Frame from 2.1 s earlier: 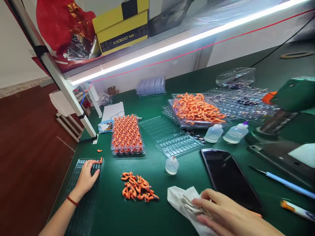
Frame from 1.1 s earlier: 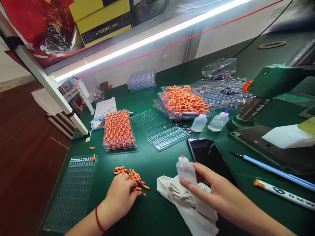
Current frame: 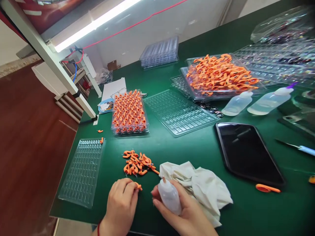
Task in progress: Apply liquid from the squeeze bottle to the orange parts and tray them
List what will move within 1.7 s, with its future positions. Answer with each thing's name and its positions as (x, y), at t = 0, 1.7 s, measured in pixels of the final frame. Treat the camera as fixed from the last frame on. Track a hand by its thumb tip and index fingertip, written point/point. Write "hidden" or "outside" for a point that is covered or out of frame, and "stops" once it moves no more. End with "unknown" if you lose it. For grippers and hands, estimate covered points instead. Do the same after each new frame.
translucent squeeze bottle with needle tip: (169, 196) (179, 215)
small orange plastic part: (138, 187) (153, 217)
left hand: (135, 187)/(138, 189) (147, 215)/(151, 215)
right hand: (154, 196)/(155, 189) (162, 208)/(165, 205)

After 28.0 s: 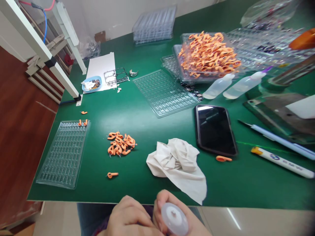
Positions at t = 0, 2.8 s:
translucent squeeze bottle with needle tip: (174, 219) (195, 175)
left hand: outside (144, 203)/(149, 204)
right hand: outside/(162, 211) (182, 175)/(193, 166)

